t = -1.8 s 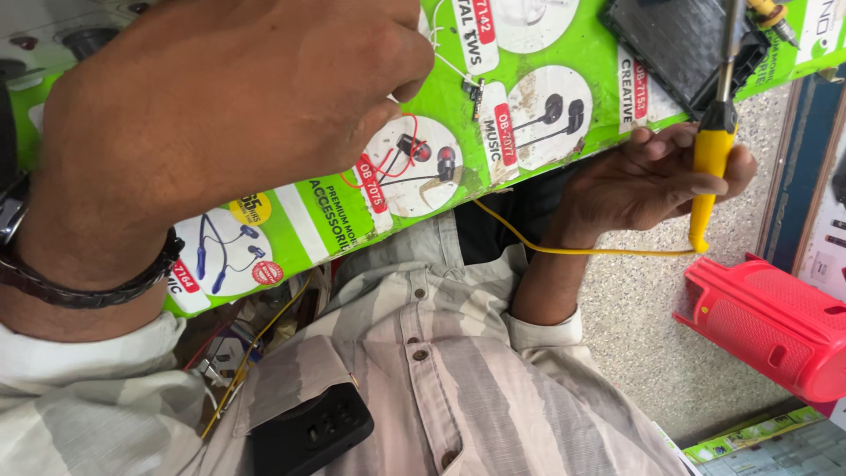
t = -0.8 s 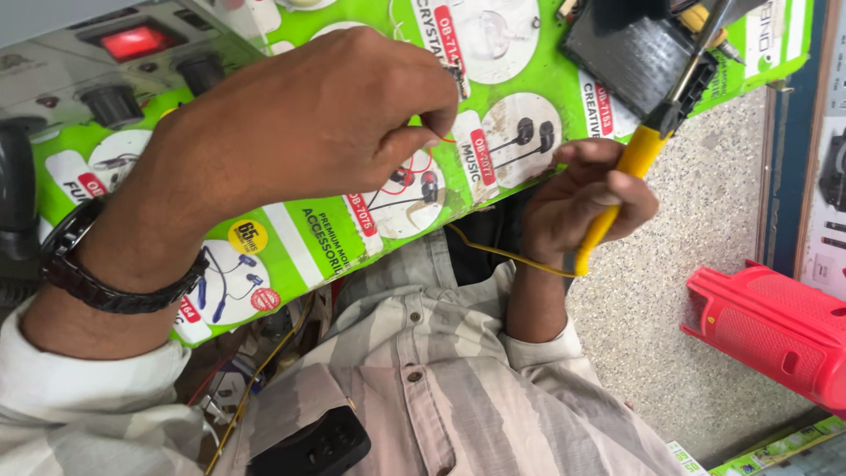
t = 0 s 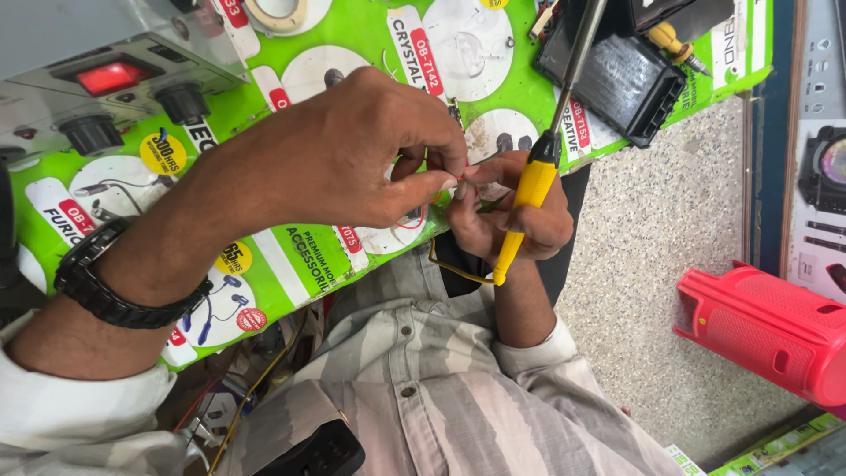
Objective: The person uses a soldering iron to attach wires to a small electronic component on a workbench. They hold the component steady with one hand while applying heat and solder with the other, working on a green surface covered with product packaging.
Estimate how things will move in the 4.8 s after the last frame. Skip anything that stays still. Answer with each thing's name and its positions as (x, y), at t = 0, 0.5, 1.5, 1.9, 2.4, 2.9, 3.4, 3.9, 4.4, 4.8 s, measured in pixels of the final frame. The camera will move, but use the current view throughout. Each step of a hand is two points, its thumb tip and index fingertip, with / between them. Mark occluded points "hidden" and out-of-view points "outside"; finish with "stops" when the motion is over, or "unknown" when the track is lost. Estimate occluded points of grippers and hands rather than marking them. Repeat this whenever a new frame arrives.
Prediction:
yellow soldering iron: (539, 175) (555, 170) (612, 127) (702, 101) (757, 92) (746, 104) (731, 102) (720, 102) (743, 98) (738, 90)
small green circuit board with red and white wires: (426, 205) (430, 193) (393, 184) (491, 201) (416, 247) (371, 296) (345, 297) (362, 282) (491, 171) (485, 150)
small metal audio jack: (453, 111) (453, 111) hidden hidden (673, 186) (504, 146) (523, 163) (535, 168) hidden hidden
left hand: (434, 177)/(447, 168) (435, 170)/(442, 159) (410, 154)/(399, 146) (439, 299)/(454, 276) (376, 436)/(401, 402) (352, 436)/(403, 446) (354, 453)/(434, 452) (353, 462)/(398, 475) (412, 408)/(464, 395) (430, 153)/(445, 123)
right hand: (463, 178)/(501, 213) (488, 170)/(515, 205) (586, 187)/(616, 153) (675, 154)/(697, 130) (710, 176)/(744, 127) (719, 170)/(743, 130) (685, 181)/(739, 131) (677, 178)/(734, 125) (722, 158)/(741, 133) (706, 148)/(722, 125)

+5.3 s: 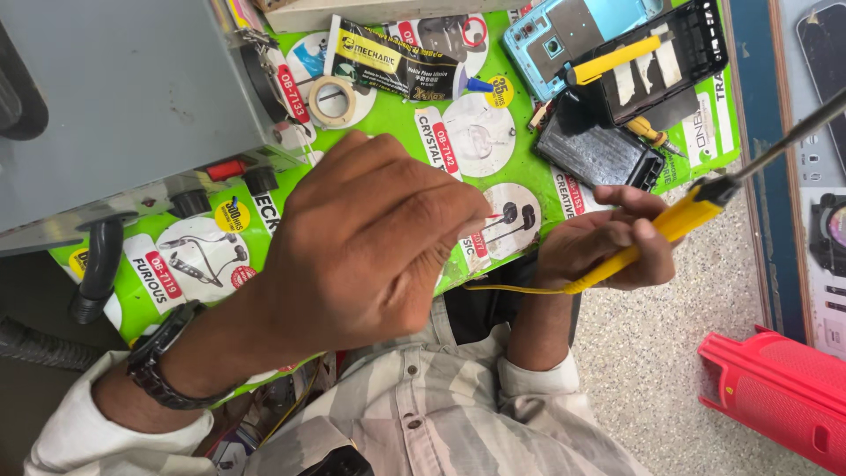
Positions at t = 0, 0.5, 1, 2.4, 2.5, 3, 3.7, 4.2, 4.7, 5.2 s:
yellow soldering iron: (690, 212) (673, 235) (669, 221) (586, 236) (587, 242) (580, 242) (573, 236) (565, 235) (557, 239) (544, 241)
small green circuit board with red and white wires: (489, 222) (398, 249) (405, 240) (421, 225) (422, 225) (424, 216) (467, 212) (475, 206) (448, 278) (442, 277)
small metal audio jack: hidden (258, 143) (476, 163) (506, 214) (506, 214) (506, 214) (506, 214) (509, 215) (489, 218) (480, 219)
left hand: (461, 222)/(478, 207) (412, 335)/(411, 332) (428, 346)/(434, 344) (443, 304)/(437, 303) (445, 303)/(433, 299) (453, 290)/(446, 277) (449, 248)/(448, 240) (435, 250)/(441, 241) (416, 240)/(421, 231) (415, 246)/(415, 237)
right hand: (624, 241)/(650, 229) (610, 272)/(621, 253) (611, 267)/(620, 237) (558, 283)/(550, 260) (556, 291)/(547, 264) (547, 288)/(546, 261) (541, 277)/(542, 253) (533, 279)/(535, 257) (526, 282)/(528, 259) (512, 281)/(513, 261)

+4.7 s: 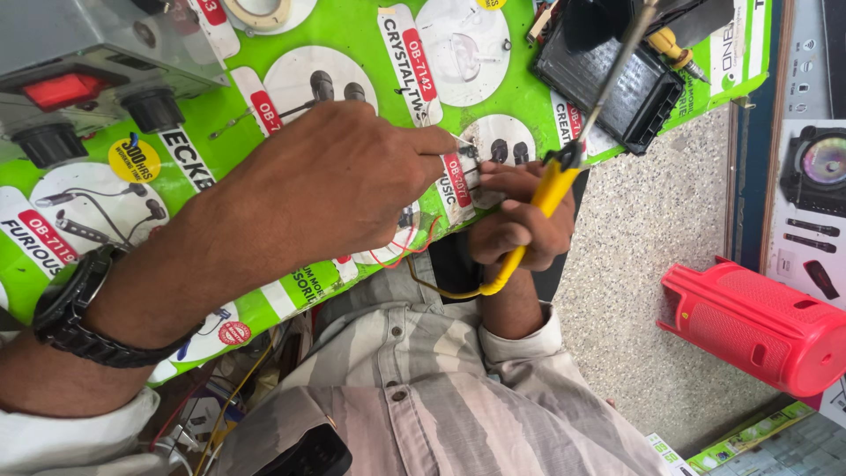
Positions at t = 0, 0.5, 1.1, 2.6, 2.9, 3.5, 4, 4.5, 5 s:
yellow soldering iron: (556, 180) (540, 184) (675, 179) (696, 165) (651, 171) (644, 166) stops
small green circuit board with red and white wires: (420, 231) (413, 232) (409, 235) (396, 239) stops
small metal audio jack: (472, 155) (460, 156) (461, 149) (442, 154) stops
left hand: (377, 185)/(383, 172) (378, 193)/(377, 182) (368, 193)/(373, 178) (372, 189)/(377, 171) (366, 199)/(364, 183) (377, 198)/(372, 183) (375, 196)/(366, 187) (374, 204)/(365, 185) (377, 206)/(378, 181)
right hand: (518, 236)/(518, 204) (500, 235)/(500, 208) (684, 167)/(794, 206) (720, 181)/(736, 147) (722, 173)/(675, 155) (724, 161)/(669, 151) (716, 159)/(665, 152) (717, 150)/(665, 150) (721, 153)/(656, 161)

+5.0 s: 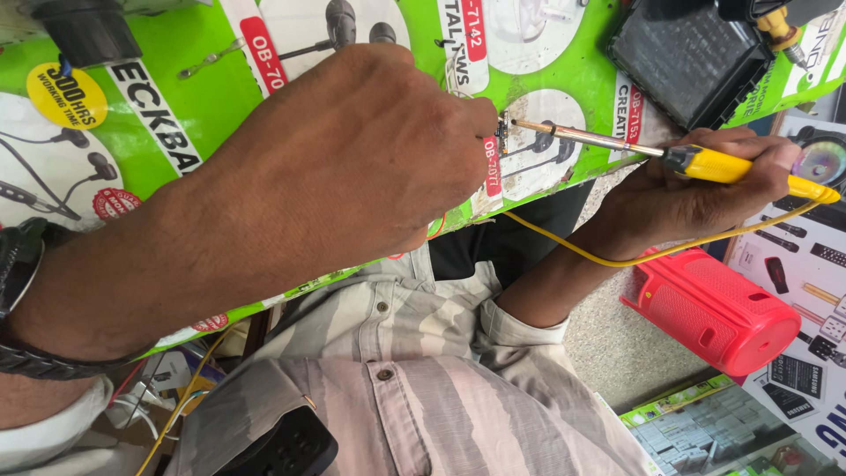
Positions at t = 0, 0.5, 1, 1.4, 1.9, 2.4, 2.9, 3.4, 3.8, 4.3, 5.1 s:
yellow soldering iron: (709, 164) (702, 163) (705, 164) (702, 162) (699, 158) (705, 162) (701, 159) (702, 161) (694, 169) stops
small green circuit board with red and white wires: (438, 227) (436, 228) (438, 225) (438, 224) (437, 223) (437, 225) (438, 225) (457, 87) (457, 88) (458, 88) (453, 94)
left hand: (413, 185)/(420, 155) (413, 187)/(416, 158) (410, 183)/(408, 158) (408, 177)/(402, 159) (408, 177)/(401, 157) (410, 190)/(404, 161) (415, 181)/(410, 159) (413, 181)/(412, 158) (418, 188)/(413, 160) (404, 191)/(400, 170) (399, 186)/(387, 166)
right hand: (804, 170)/(720, 166) (801, 169)/(728, 163) (809, 164)/(731, 163) (812, 161)/(728, 159) (797, 164)/(724, 154) (800, 162)/(730, 160) (803, 160)/(727, 155) (801, 163)/(725, 159) (785, 173)/(728, 162) stops

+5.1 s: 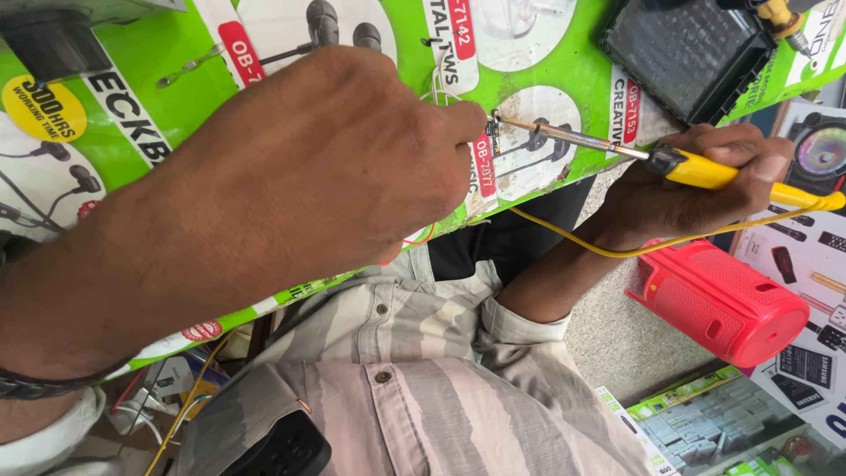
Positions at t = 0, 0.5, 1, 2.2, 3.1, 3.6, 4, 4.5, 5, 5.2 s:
yellow soldering iron: (691, 168) (686, 167) (703, 171) (698, 165) (694, 162) (698, 156) (688, 164) (683, 166) (720, 164) (766, 154)
left hand: (386, 186)/(373, 165) (384, 178)/(370, 171) (391, 171)/(378, 170) (408, 174)/(390, 168) (394, 173)/(378, 173) (401, 174)/(382, 170) (400, 177)/(378, 175) (393, 177)/(376, 180) (386, 177)/(373, 176) (417, 175)/(408, 159)
right hand: (783, 171)/(724, 157) (780, 170)/(723, 156) (792, 177)/(735, 150) (792, 165)/(728, 153) (788, 158)/(724, 150) (793, 157)/(724, 155) (779, 161)/(716, 160) (770, 159)/(708, 159) (797, 174)/(732, 163) (807, 184)/(798, 135)

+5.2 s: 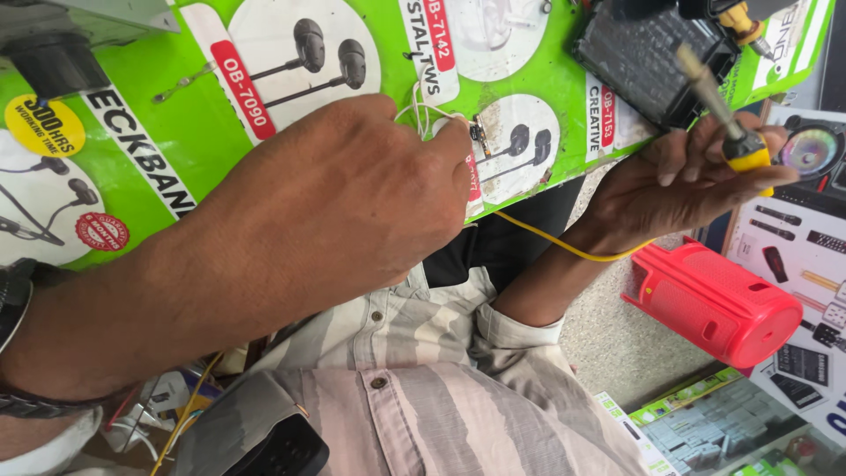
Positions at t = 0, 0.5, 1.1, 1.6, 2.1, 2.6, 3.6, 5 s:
yellow soldering iron: (745, 153) (735, 145) (731, 147) (729, 150) (655, 143) (563, 153) (570, 158) (689, 179)
small green circuit board with red and white wires: (422, 114) (467, 219) (461, 214) (471, 215) (488, 119) (503, 203) (483, 194) (485, 196)
small metal audio jack: (477, 134) (520, 70) (520, 70) (520, 70) (520, 70) (520, 70) (513, 112) (531, 119)
left hand: (404, 186)/(395, 170) (458, 180)/(459, 173) (453, 145)/(479, 131) (467, 164)/(487, 149) (468, 209)/(459, 214) (510, 173)/(514, 156) (476, 142)/(488, 130) (481, 135)/(499, 122)
right hand: (787, 181)/(775, 134) (777, 176)/(751, 134) (784, 179)/(740, 143) (765, 183)/(743, 147) (617, 203)/(608, 173) (519, 171)/(533, 161) (515, 176)/(535, 164) (658, 237)/(664, 197)

